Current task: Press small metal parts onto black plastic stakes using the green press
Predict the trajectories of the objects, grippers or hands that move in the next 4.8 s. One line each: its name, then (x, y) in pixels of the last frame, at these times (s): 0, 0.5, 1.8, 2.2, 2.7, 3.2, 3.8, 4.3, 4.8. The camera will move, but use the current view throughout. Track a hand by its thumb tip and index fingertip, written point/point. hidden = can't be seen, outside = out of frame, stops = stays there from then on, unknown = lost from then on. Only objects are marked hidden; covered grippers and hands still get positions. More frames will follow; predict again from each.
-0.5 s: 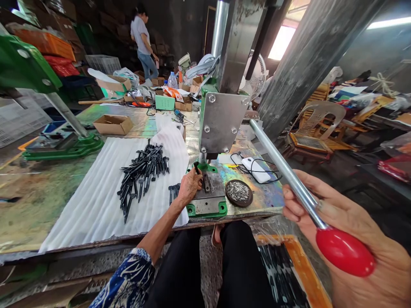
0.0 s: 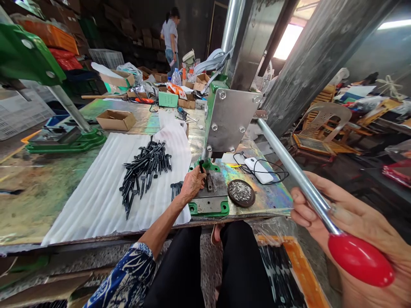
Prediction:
press lever with red knob: hidden (298, 187) (263, 176) (259, 174) (258, 170) (268, 177) stops
black plastic stake: (202, 169) (205, 169) (213, 171) (210, 168) (210, 169) (211, 168) (171, 181) (170, 196) (170, 196)
left hand: (206, 175)/(206, 175) (206, 177)/(209, 177) (208, 179)/(213, 175) (206, 177)/(211, 175) (207, 177)/(211, 176) (207, 179)/(211, 175) (173, 189)/(173, 190) (168, 197)/(168, 194) (148, 184)/(151, 181)

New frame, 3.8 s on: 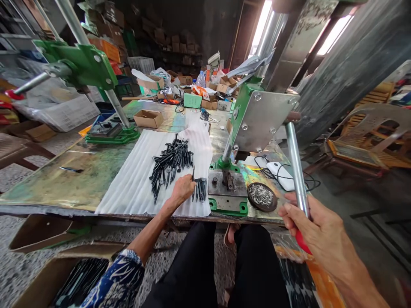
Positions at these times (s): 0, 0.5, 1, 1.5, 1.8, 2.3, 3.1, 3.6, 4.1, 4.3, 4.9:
press lever with red knob: (298, 181) (297, 179) (296, 180) (322, 186) (347, 192) stops
black plastic stake: (193, 175) (191, 189) stops
black plastic stake: hidden hidden hidden hidden (178, 177) (188, 185) (209, 200) (228, 212) (230, 215) (229, 215) (226, 214)
left hand: (194, 182)/(194, 183) (189, 190)/(189, 187) (173, 176)/(174, 174) (172, 183)/(175, 181) (182, 186)/(179, 185) (194, 194)/(192, 190) (220, 208)/(217, 204) (235, 217)/(234, 213) (237, 220)/(236, 217) (237, 222)/(236, 217) (238, 225)/(236, 221)

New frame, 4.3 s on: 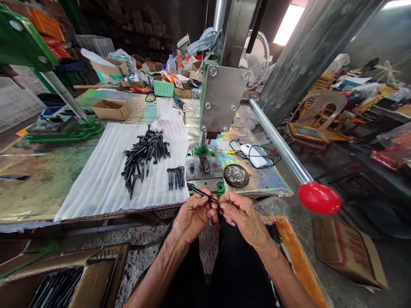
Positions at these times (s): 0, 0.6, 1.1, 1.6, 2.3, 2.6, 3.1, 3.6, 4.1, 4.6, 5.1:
press lever with red knob: (286, 154) (286, 154) (286, 154) (286, 154) (287, 155) (286, 155) (286, 154) (260, 153) (250, 150) (249, 149) (259, 153)
black plastic stake: (203, 193) (200, 193) (199, 191) (196, 168) (196, 154) (197, 153) (204, 153) stops
left hand: (210, 198)/(209, 195) (211, 200)/(209, 198) (212, 196)/(209, 195) (203, 171)/(203, 170) (201, 160)/(201, 159) (201, 159)/(202, 159) (203, 161)/(205, 162) stops
right hand: (220, 203)/(222, 209) (218, 207)/(222, 213) (213, 201)/(217, 206) (210, 180)/(209, 178) (293, 160)/(285, 143) (291, 157)/(283, 141) (292, 161)/(282, 146) (252, 167)/(251, 163) (236, 170)/(241, 169) (235, 170)/(239, 169) (248, 171)/(250, 170)

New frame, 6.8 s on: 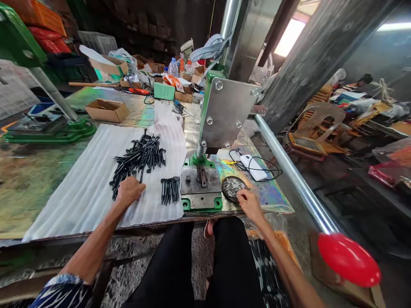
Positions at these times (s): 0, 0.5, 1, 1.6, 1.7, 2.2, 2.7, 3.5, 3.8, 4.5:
black plastic stake: hidden (142, 185) (176, 191) (200, 198) (199, 200) (199, 209) (202, 211) (193, 190) (191, 172) (194, 166)
right hand: (237, 193)/(236, 197) (236, 194)/(234, 194) (236, 188)/(238, 195) (235, 196)/(234, 200) (230, 202)/(230, 205) (222, 223)/(219, 221) (222, 226)/(221, 218) (206, 199)/(208, 195) (213, 190)/(215, 185) (312, 200)/(292, 183)

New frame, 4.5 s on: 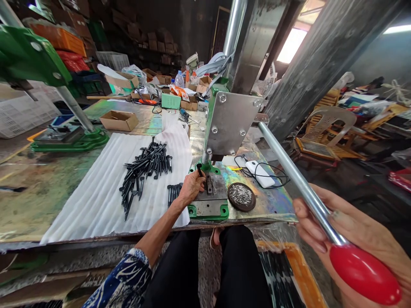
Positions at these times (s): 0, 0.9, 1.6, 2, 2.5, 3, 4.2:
press lever with red knob: (311, 198) hidden (265, 182) (261, 179) (261, 178) (276, 189) (276, 188)
black plastic stake: (200, 172) (204, 173) (211, 172) (213, 174) (212, 170) (213, 172) (170, 196)
left hand: (205, 178)/(206, 178) (206, 180)/(207, 180) (209, 181)/(210, 181) (207, 184)/(212, 180) (208, 182)/(212, 180) (206, 184)/(210, 178) (170, 201)/(169, 197)

